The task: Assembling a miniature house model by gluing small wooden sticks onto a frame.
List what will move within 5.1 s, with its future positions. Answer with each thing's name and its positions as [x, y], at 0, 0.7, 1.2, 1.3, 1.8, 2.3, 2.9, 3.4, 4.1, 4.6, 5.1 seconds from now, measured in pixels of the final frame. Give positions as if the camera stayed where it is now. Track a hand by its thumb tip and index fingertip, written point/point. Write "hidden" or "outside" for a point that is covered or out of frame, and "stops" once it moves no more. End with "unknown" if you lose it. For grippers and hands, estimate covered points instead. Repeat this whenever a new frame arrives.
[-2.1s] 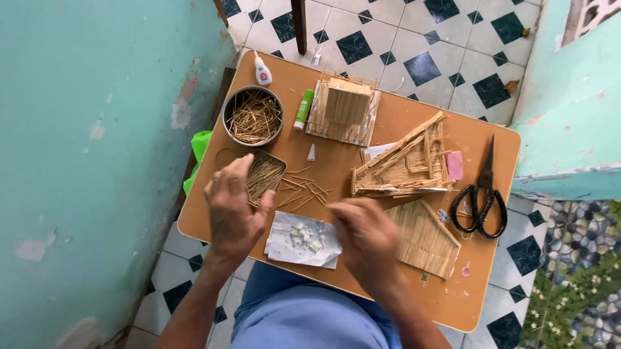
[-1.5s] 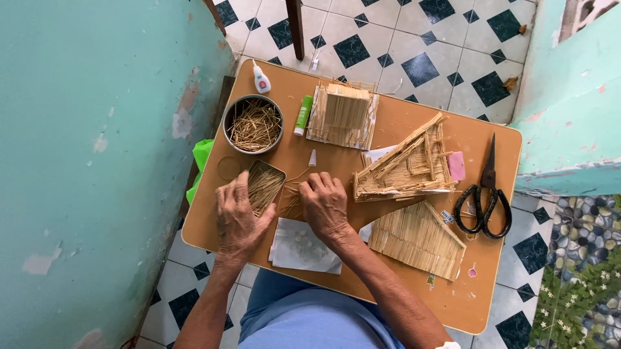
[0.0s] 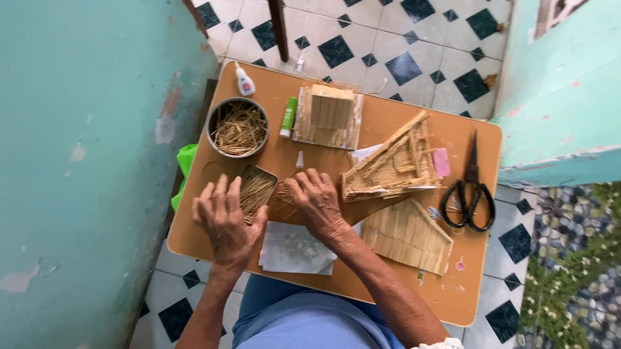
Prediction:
black-handled scissors: [470, 185] [470, 185] [470, 185] [470, 185] [470, 185] [471, 184] [477, 155] stops
flat gable-shaped stick panel: [408, 236] [408, 236] [403, 234] [405, 234] [423, 240] stops
left hand: [263, 211]/[240, 180] [296, 222]/[298, 225] [328, 237]/[331, 238] [338, 243]/[340, 244] [357, 249]/[357, 248] [367, 242]/[364, 243] [377, 238]/[373, 241] [371, 240]/[370, 240] [288, 203]/[289, 205] [278, 197]/[279, 199] [276, 195]/[277, 195]
right hand: [293, 188]/[291, 188] [303, 233]/[305, 232] [380, 256]/[397, 237] [392, 259]/[406, 240] [445, 248]/[456, 239] [463, 212]/[483, 201] [479, 186]/[491, 170] [461, 212]/[466, 208] [472, 212]/[466, 206] [328, 211]/[320, 206] [322, 189]/[318, 189]

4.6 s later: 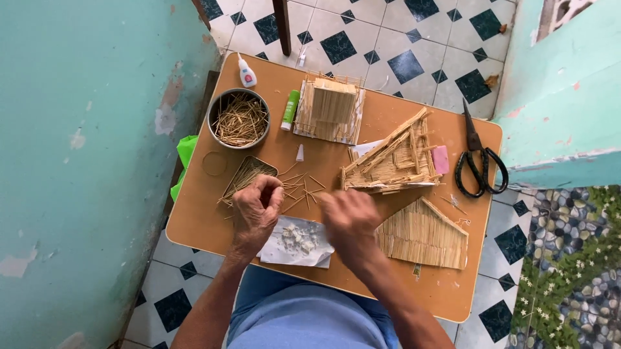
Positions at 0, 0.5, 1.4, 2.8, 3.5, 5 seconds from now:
left hand: [279, 187]/[280, 189] [277, 185]/[278, 186] [303, 177]/[302, 176] [363, 244]/[366, 244] [361, 244]/[367, 242] [361, 246]/[369, 240]
right hand: [328, 204]/[320, 198] [322, 181]/[319, 182] [316, 183]/[320, 180] [375, 245]/[382, 256] [385, 257]/[385, 256] [382, 262]/[390, 256]

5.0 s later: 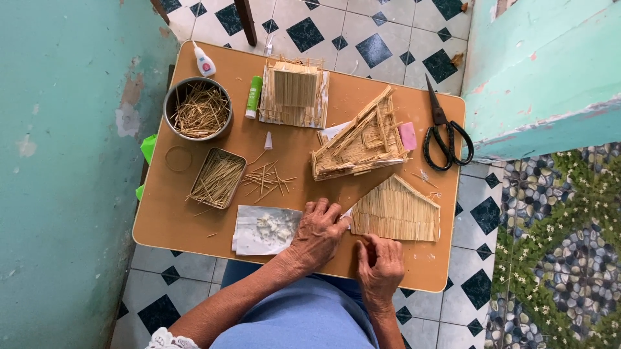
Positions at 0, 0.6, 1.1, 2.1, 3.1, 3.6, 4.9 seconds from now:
right hand: [359, 241]/[366, 234] [350, 227]/[354, 220] [350, 229]/[353, 219] [351, 230]/[352, 225] [352, 230]/[355, 232] [359, 236]/[360, 240] [359, 235]/[359, 241]

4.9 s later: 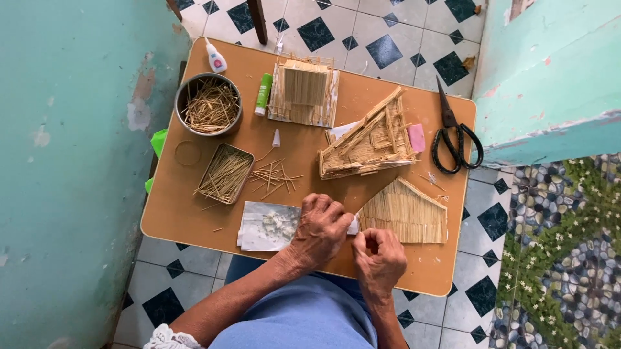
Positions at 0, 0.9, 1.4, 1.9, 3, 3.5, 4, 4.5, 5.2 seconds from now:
white paper with glue blobs: [274, 227] [280, 227] [280, 226] [277, 226] [298, 218] stops
thin wooden stick: hidden [325, 224] [308, 202] [290, 178] stops
left hand: [345, 223]/[347, 220] [258, 220]/[261, 217] [251, 218]/[253, 214] [243, 225]/[247, 223] [278, 223]/[281, 221] [287, 211]/[290, 212] [287, 210]/[289, 213] stops
right hand: [364, 234]/[364, 241] [330, 239]/[333, 232] [331, 221]/[337, 224] [302, 191]/[300, 177] [337, 208]/[327, 200] [303, 213]/[305, 216] [299, 212]/[304, 220] [301, 217]/[302, 219] [301, 229]/[293, 219]

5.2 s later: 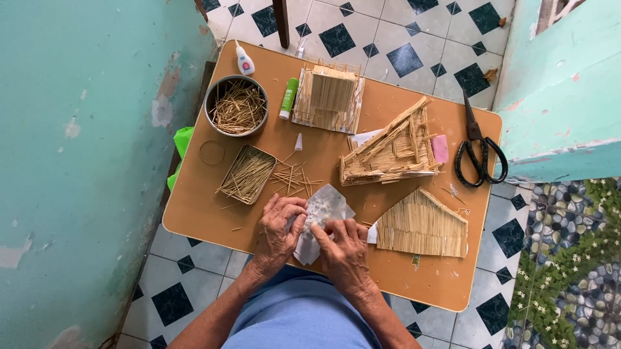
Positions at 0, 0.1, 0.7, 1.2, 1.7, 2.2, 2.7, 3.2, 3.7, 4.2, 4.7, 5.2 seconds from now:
right hand: [321, 235]/[313, 225] [323, 239]/[314, 228] [329, 244]/[327, 234] [329, 232]/[331, 236] [329, 225]/[326, 224] [342, 223]/[342, 225] [313, 220]/[315, 218] [316, 222]/[317, 223] [319, 222]/[319, 222] [316, 236]/[318, 208] [310, 248]/[311, 217] [311, 252]/[316, 221]

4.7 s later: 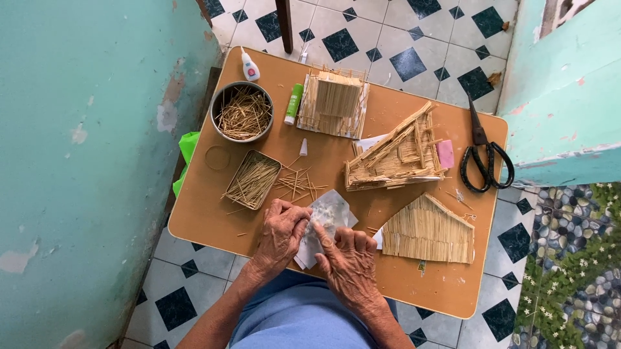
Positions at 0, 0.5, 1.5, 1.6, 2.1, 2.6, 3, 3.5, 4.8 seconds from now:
right hand: [316, 254]/[317, 223] [317, 258]/[322, 226] [328, 246]/[335, 237] [325, 242]/[336, 237] [327, 233]/[328, 234] [332, 236]/[329, 229] [326, 232]/[329, 228] [342, 243]/[326, 227] [349, 224]/[332, 207]

